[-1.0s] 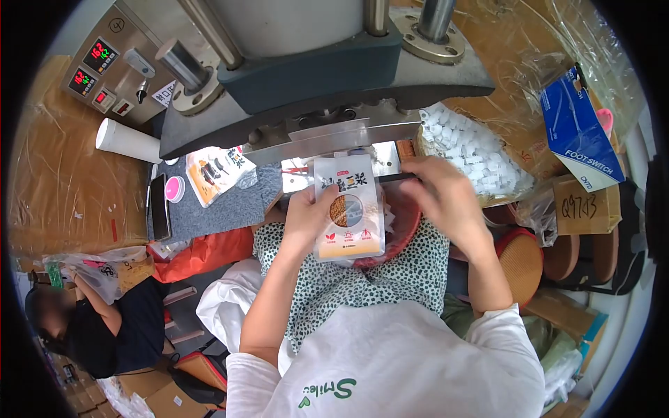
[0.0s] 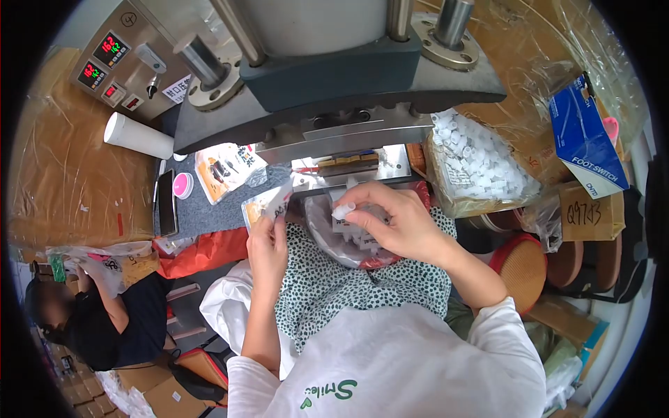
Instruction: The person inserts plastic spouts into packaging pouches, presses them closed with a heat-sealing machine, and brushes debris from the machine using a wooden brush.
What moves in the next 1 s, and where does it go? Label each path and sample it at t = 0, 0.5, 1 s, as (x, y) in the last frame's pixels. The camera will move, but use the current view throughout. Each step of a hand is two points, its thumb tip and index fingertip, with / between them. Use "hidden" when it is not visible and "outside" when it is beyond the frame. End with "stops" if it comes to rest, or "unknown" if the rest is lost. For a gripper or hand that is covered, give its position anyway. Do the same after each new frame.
white printed packaging pouch: (269, 206) (328, 230) (349, 224)
white plastic spout: (343, 211) (346, 213) (369, 206)
left hand: (283, 220)/(277, 227) (310, 244)/(310, 235) (331, 236)/(332, 227)
right hand: (350, 219)/(345, 204) (354, 214)/(349, 201) (376, 208)/(369, 198)

